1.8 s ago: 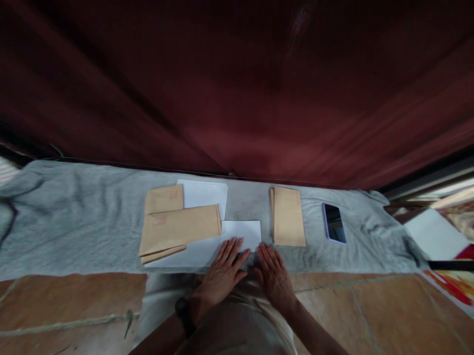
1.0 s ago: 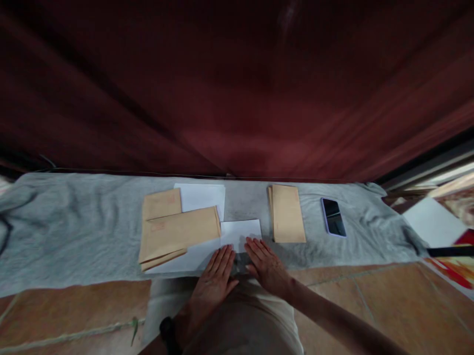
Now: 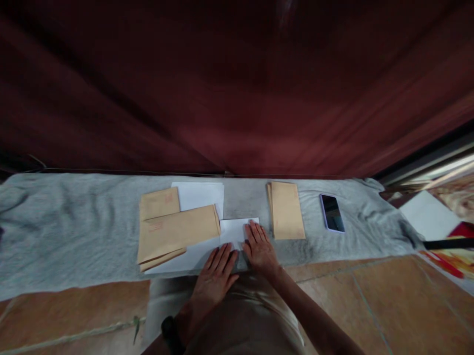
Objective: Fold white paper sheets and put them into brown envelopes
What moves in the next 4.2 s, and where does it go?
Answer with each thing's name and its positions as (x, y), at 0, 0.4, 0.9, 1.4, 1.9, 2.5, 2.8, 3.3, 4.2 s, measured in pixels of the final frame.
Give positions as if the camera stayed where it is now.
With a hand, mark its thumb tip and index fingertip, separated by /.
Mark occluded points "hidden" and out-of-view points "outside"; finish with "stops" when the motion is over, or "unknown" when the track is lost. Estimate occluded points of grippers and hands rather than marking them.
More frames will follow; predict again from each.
folded white paper sheet: (240, 234) (239, 233) (240, 233) (240, 235) (261, 219) (251, 232) stops
left hand: (236, 274)/(237, 253) (237, 270)/(238, 250) (227, 259)/(229, 245) (224, 248)/(222, 240) (238, 250)/(236, 237) (237, 255)/(234, 240) (230, 259)/(233, 243) (210, 246)/(213, 232) (194, 245)/(200, 211)
right hand: (245, 244)/(246, 226) (245, 241)/(249, 223) (239, 251)/(241, 231) (238, 255)/(240, 235) (268, 229)/(260, 225) (251, 258)/(243, 260) (250, 246)/(249, 230) (244, 235)/(243, 221) (235, 229)/(228, 218)

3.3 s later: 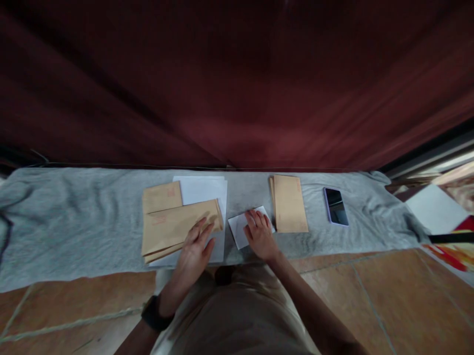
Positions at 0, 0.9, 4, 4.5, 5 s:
brown envelope: (182, 225) (186, 224) hidden (247, 265) (255, 272)
left hand: (213, 239)/(215, 225) (197, 237)/(202, 205) (218, 236)/(206, 210) (202, 219)/(210, 213) (216, 225)/(225, 223)
right hand: (247, 229)/(245, 215) (237, 223)/(230, 212) unknown

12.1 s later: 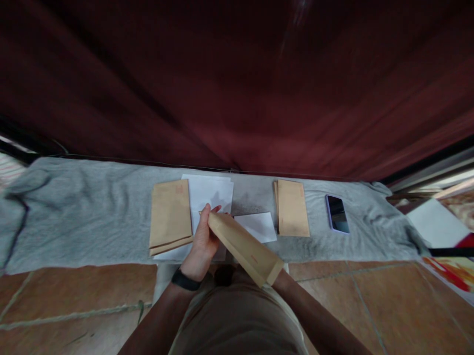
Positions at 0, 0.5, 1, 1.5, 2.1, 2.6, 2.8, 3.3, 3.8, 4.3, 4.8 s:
brown envelope: (245, 248) (249, 229) (237, 241) (222, 225) (218, 217) (222, 212) (227, 213) (222, 231) (224, 230) (224, 224) (211, 222)
left hand: (209, 205)/(220, 209) (195, 212)/(212, 207) (188, 213)/(213, 198) (172, 201)/(197, 192) (167, 199)/(188, 193) (165, 212)/(183, 196) (208, 233)/(182, 198) (236, 252)/(241, 210) (232, 248)/(237, 207) (232, 238)/(238, 204) (217, 236)/(225, 204)

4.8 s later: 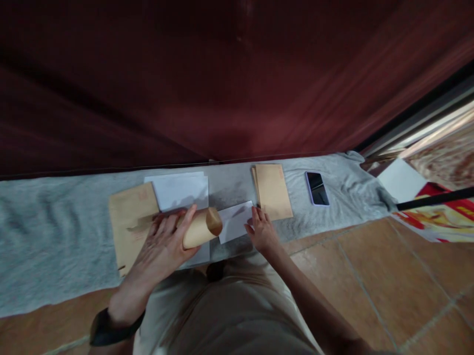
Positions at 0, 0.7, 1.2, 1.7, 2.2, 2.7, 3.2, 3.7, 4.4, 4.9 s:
folded white paper sheet: (236, 221) (226, 220) (222, 221) (213, 218) (223, 227) (228, 226) (230, 223) (246, 217) (262, 220) (263, 221)
brown envelope: (181, 229) (170, 234) (171, 234) (171, 233) (170, 231) (171, 232) (169, 235) (176, 224) (195, 221) (201, 221)
left hand: (193, 240)/(194, 206) (182, 246)/(186, 212) (183, 246)/(189, 213) (183, 246)/(188, 212) (186, 244)/(189, 213) (189, 242)/(190, 213) (191, 241)/(193, 214) (200, 234)/(197, 204) (215, 232)/(204, 201) (218, 233)/(215, 203)
right hand: (248, 224)/(251, 208) (245, 226)/(255, 207) (249, 220)/(252, 214) (253, 218)/(252, 217) (247, 226)/(239, 225) (243, 226)/(233, 226) (242, 224)/(242, 231) (242, 218)/(243, 219) (237, 222)/(231, 224) (238, 222)/(233, 219)

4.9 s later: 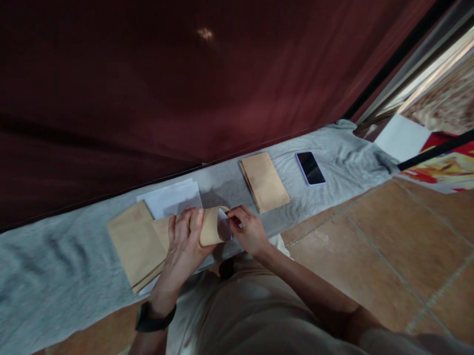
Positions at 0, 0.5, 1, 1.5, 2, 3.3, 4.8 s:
folded white paper sheet: (224, 226) (227, 223) (245, 204) (244, 213) hidden hidden hidden
brown envelope: (193, 229) (193, 228) (208, 199) (213, 201) (221, 200) stops
left hand: (215, 236)/(202, 209) (215, 236)/(207, 208) (221, 230)/(195, 210) (234, 228)/(231, 224) (231, 228)/(226, 224) (228, 187)/(227, 173) (233, 233)/(236, 218)
right hand: (231, 221)/(225, 220) (235, 220)/(231, 207) (238, 214)/(240, 213) (238, 219)/(240, 219) (238, 226)/(241, 226) (237, 231)/(228, 220) (247, 226)/(239, 218)

